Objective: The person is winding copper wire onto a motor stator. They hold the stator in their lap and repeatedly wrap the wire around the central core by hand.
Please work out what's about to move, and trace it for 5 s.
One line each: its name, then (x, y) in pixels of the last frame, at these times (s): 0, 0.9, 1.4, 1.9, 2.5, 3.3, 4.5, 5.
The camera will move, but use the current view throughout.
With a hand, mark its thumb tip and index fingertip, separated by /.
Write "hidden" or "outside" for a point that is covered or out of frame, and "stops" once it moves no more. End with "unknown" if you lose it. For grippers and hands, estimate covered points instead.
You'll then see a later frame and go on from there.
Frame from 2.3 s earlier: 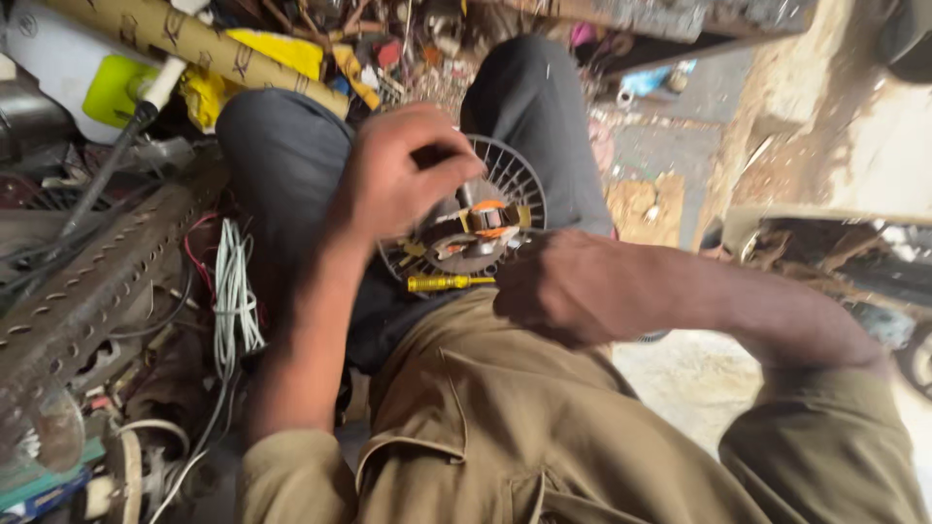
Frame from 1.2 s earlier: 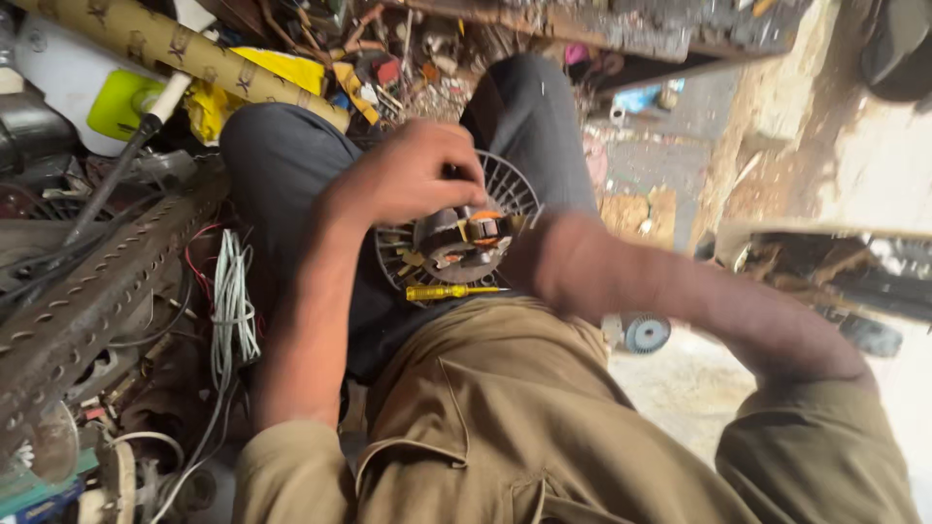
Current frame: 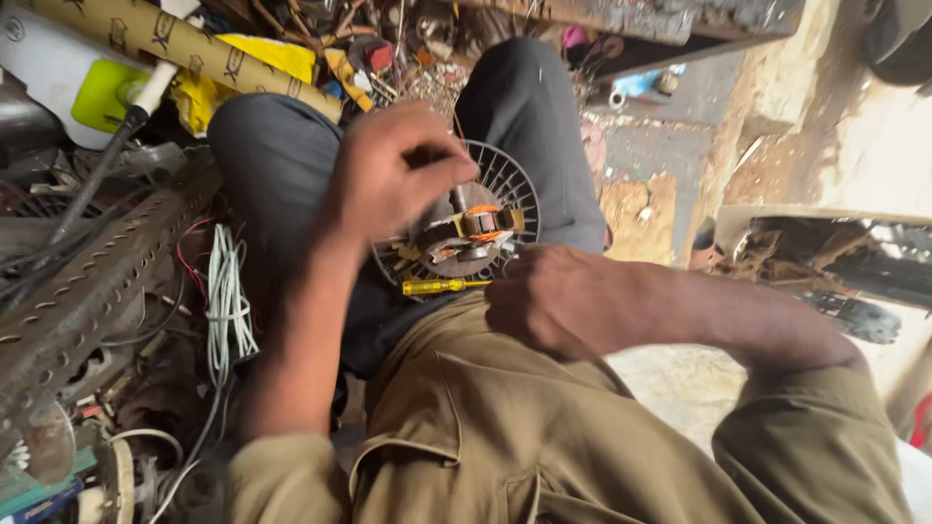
thin copper wire: (507, 253) hidden hidden (484, 57) (488, 56) hidden (495, 123) hidden
left hand: (491, 157)/(474, 151) (485, 165)/(464, 159) (440, 205)/(432, 200) (447, 243)/(438, 241) (443, 221)/(429, 220) (498, 173)/(491, 156) (489, 170)/(489, 157) (499, 190)/(494, 170)
right hand: (526, 296)/(526, 284) (509, 161)/(514, 151) (498, 145)/(491, 139) (476, 178)/(471, 169) (488, 166)/(488, 154) (529, 241)/(525, 239) (528, 287)/(520, 279) (545, 213)/(521, 201)

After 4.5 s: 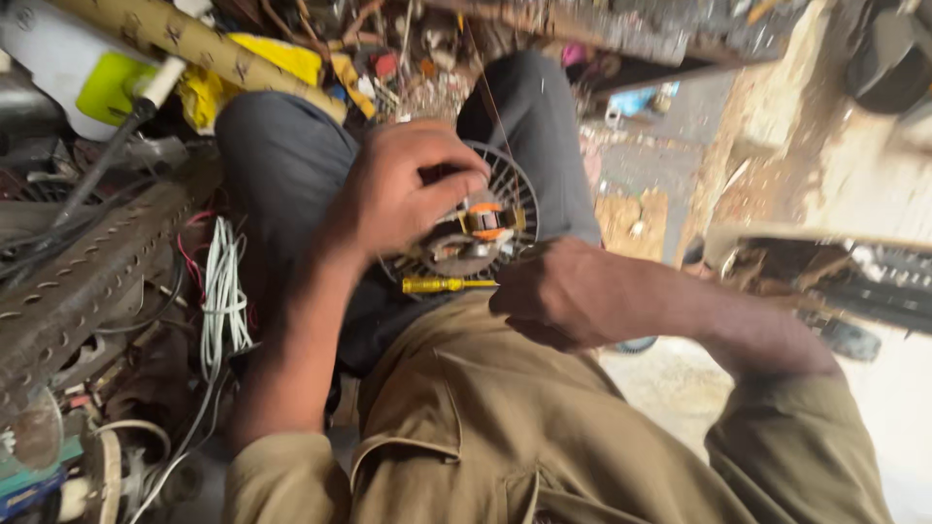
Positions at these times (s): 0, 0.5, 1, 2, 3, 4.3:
motor stator with copper coil: (478, 224) (476, 220) (480, 232) (482, 221) (475, 223) (457, 227)
thin copper wire: (498, 131) hidden hidden (492, 80) (498, 138) (458, 170)
left hand: (492, 174)/(493, 162) (499, 197)/(495, 176) (501, 164)/(473, 153) (461, 246)/(454, 245) (484, 273)/(482, 257) (439, 245)/(418, 189)
right hand: (524, 293)/(516, 284) (543, 221)/(520, 209) (525, 152)/(526, 145) (490, 185)/(480, 171) (515, 259)/(508, 245) (497, 131)/(491, 134)

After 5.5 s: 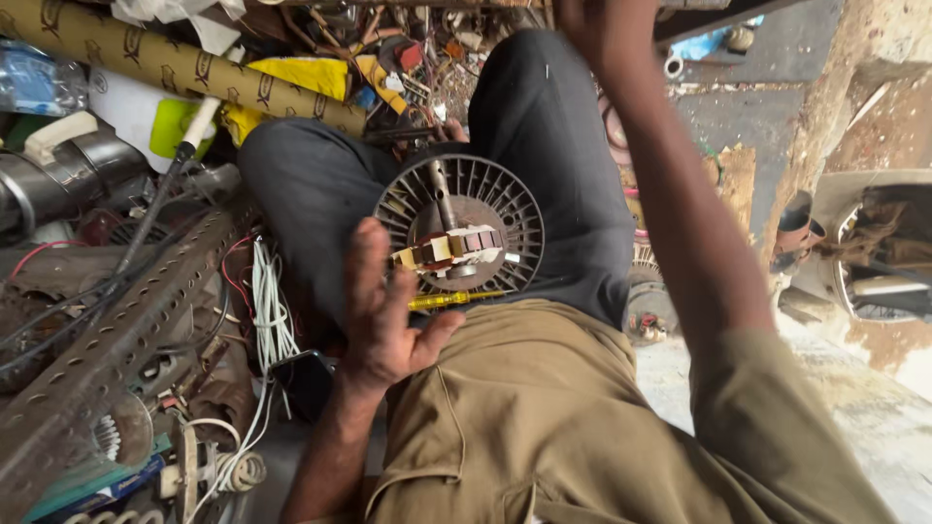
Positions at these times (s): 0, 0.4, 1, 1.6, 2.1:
tan printed insulation paper strip: hidden hidden (423, 122) (97, 180) (176, 245)
left hand: (456, 302)/(413, 256) (392, 258)/(307, 198) (359, 209)/(324, 168) (141, 274)/(100, 254) (187, 293)/(131, 278)

